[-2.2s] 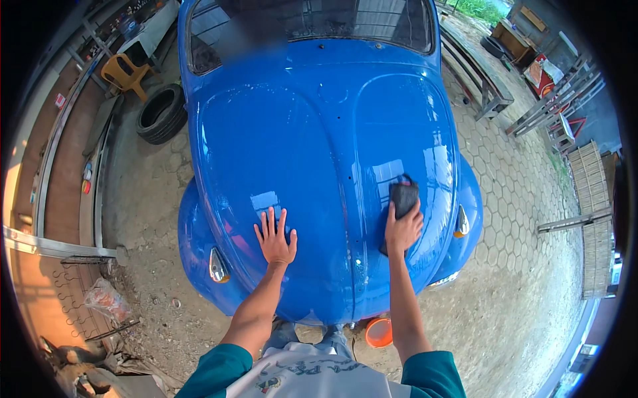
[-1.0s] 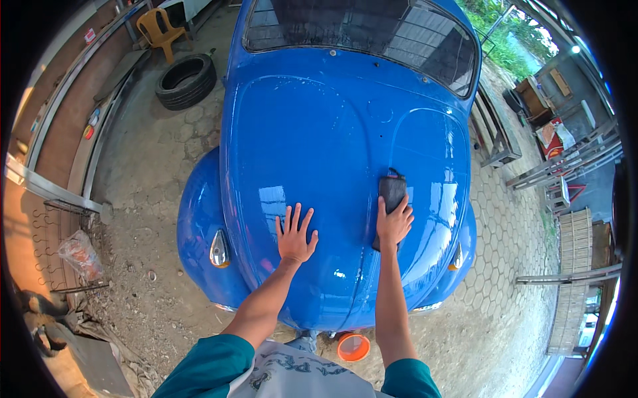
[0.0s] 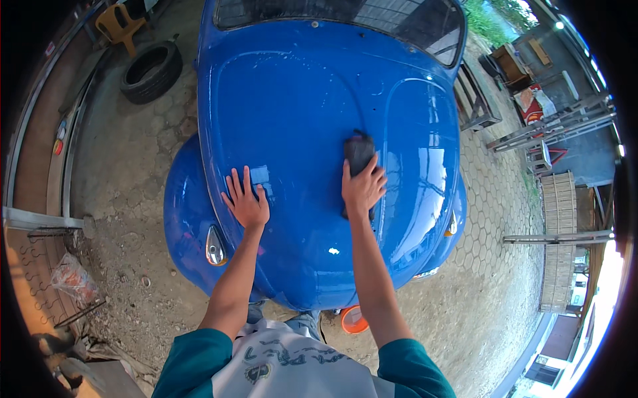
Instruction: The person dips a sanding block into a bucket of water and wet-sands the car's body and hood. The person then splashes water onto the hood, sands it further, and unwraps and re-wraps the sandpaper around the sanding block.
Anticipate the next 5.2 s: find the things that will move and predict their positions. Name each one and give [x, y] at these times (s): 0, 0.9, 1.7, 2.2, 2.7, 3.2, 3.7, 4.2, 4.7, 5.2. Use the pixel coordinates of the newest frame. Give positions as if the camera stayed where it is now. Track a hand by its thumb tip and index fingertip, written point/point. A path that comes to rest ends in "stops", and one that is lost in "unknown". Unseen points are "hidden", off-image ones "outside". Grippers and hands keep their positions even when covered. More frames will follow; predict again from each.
black sanding block wrapped in sandpaper: [359, 174] [253, 83] [360, 216] [351, 264] [351, 263] [363, 274] [381, 222] [375, 214] [366, 267] [391, 278]
left hand: [261, 185]/[250, 166] [266, 191]/[255, 173] [257, 179]/[246, 163] [259, 174]/[246, 155] [316, 205]/[318, 183] [359, 196]/[364, 173] [347, 202]/[351, 183] [346, 199]/[342, 178] [363, 199]/[365, 179] [365, 206]/[367, 182]
right hand: [347, 163]/[378, 154] [237, 93]/[245, 67] [348, 209]/[378, 200] [340, 257]/[370, 256] [345, 255]/[373, 254] [359, 265]/[381, 269] [369, 210]/[397, 205] [361, 208]/[387, 194] [358, 262]/[384, 252] [382, 272]/[406, 264]

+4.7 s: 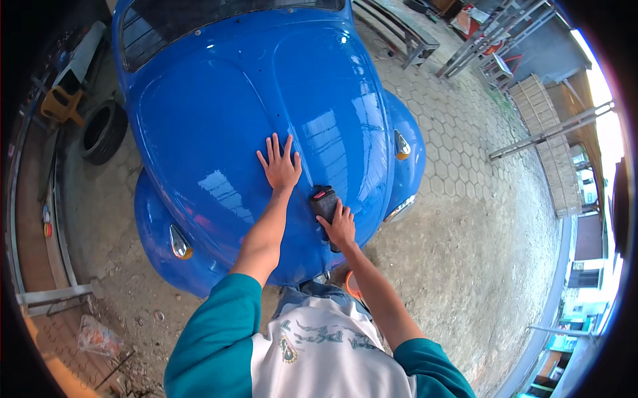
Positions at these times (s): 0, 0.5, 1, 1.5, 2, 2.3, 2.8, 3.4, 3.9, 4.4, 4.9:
black sanding block wrapped in sandpaper: [329, 217] [361, 221] [356, 169] [362, 147] [370, 163] [371, 153] [351, 95] [345, 72] [312, 65] [331, 41] [360, 92]
left hand: [294, 153]/[287, 135] [300, 159]/[290, 136] [278, 172]/[268, 156] [294, 181]/[277, 165] [308, 179]/[290, 165] [315, 170]/[303, 155] [327, 126]/[316, 112] [329, 132]/[315, 121] stops
right hand: [318, 216]/[342, 197] [348, 217]/[373, 202] [346, 164]/[366, 151] [352, 141]/[371, 130] [359, 157]/[378, 145] [360, 147]/[379, 136] [339, 93]/[352, 77] [336, 73]/[342, 57] [306, 73]/[301, 54] [318, 45]/[323, 31] [350, 98]/[348, 76]

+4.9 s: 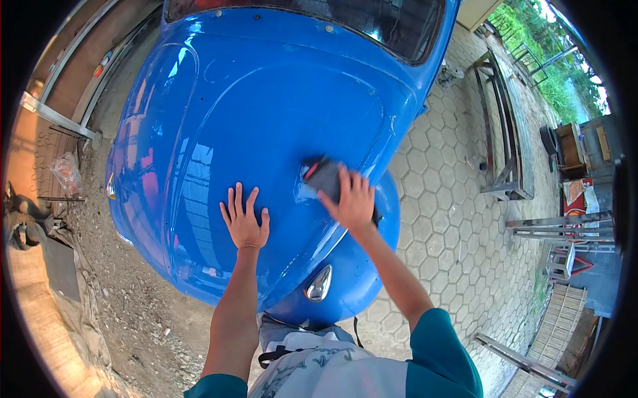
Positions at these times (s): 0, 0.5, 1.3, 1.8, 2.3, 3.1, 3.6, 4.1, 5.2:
black sanding block wrapped in sandpaper: [341, 191] [346, 161] [379, 140] [365, 154] [379, 148] [376, 123] [349, 147] [326, 205] [328, 226]
left hand: [262, 209]/[256, 188] [260, 205]/[253, 185] [270, 205]/[263, 185] [267, 204]/[260, 183] [265, 199]/[258, 178] [258, 215]/[247, 195] [259, 215]/[251, 193] [264, 203]/[260, 182] [225, 234]/[221, 217]
right hand: [323, 189]/[347, 160] [329, 159]/[352, 133] [352, 134]/[381, 118] [340, 149]/[366, 131] [353, 139]/[383, 129] [359, 114]/[383, 97] [329, 144]/[345, 115] [305, 209]/[318, 178] [305, 218]/[339, 204]

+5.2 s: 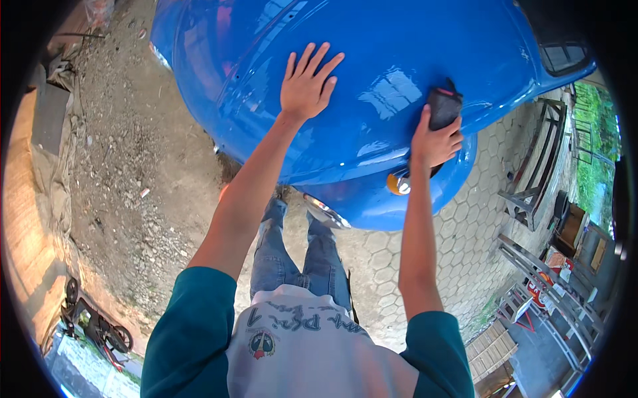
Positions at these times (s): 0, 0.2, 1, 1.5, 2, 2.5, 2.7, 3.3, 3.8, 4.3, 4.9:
black sanding block wrapped in sandpaper: [436, 127] [366, 155] [364, 156] [380, 141] [421, 114] [482, 77] [480, 42] [461, 74] [480, 35] [429, 82] [453, 25]
left hand: [332, 76]/[341, 57] [326, 73]/[336, 53] [318, 78]/[325, 56] [307, 82]/[313, 61] [328, 55]/[327, 33] outside outside outside [353, 30]/[347, 9] stops
right hand: [420, 107]/[455, 115] [352, 141]/[387, 132] [349, 145]/[382, 130] [365, 129]/[399, 116] [408, 96]/[442, 93] [467, 55]/[493, 58] [466, 21]/[490, 24] [439, 58]/[465, 47] [462, 14]/[487, 17] [408, 69]/[436, 53] [434, 8]/[462, 6]

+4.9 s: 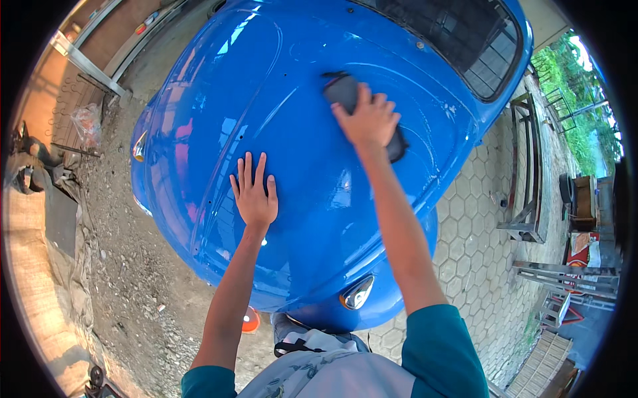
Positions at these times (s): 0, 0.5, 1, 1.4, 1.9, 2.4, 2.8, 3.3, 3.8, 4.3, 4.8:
black sanding block wrapped in sandpaper: [365, 117] [399, 188] [327, 184] [353, 195] [364, 170] [363, 175] [366, 172] [363, 178] [366, 165] [343, 186] [344, 209]
right hand: [341, 109]/[368, 88] [382, 179]/[409, 159] [303, 184]/[319, 151] [332, 191]/[353, 163] [344, 160]/[372, 137] [340, 166]/[370, 144] [344, 162]/[373, 141] [341, 168]/[369, 144] [343, 154]/[375, 137] [321, 179]/[347, 153] [324, 201]/[352, 180]

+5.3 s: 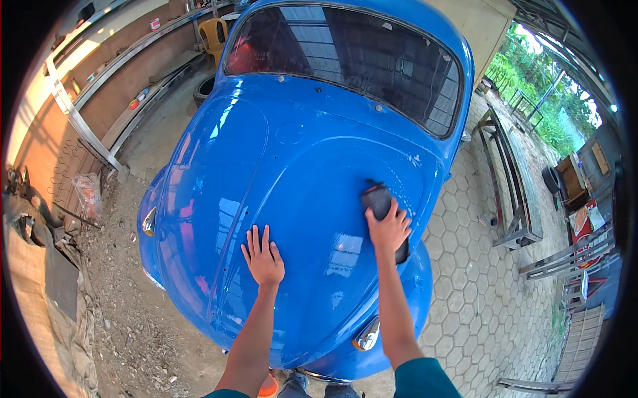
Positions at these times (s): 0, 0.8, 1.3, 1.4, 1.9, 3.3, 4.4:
black sanding block wrapped in sandpaper: [385, 223] [360, 258] [371, 243] [370, 242] [369, 248] [400, 208] [402, 176]
right hand: [367, 213]/[393, 199] [342, 251]/[368, 233] [353, 235]/[379, 218] [354, 233]/[378, 217] [352, 239]/[378, 223] [387, 194]/[413, 187] [385, 165]/[408, 155]

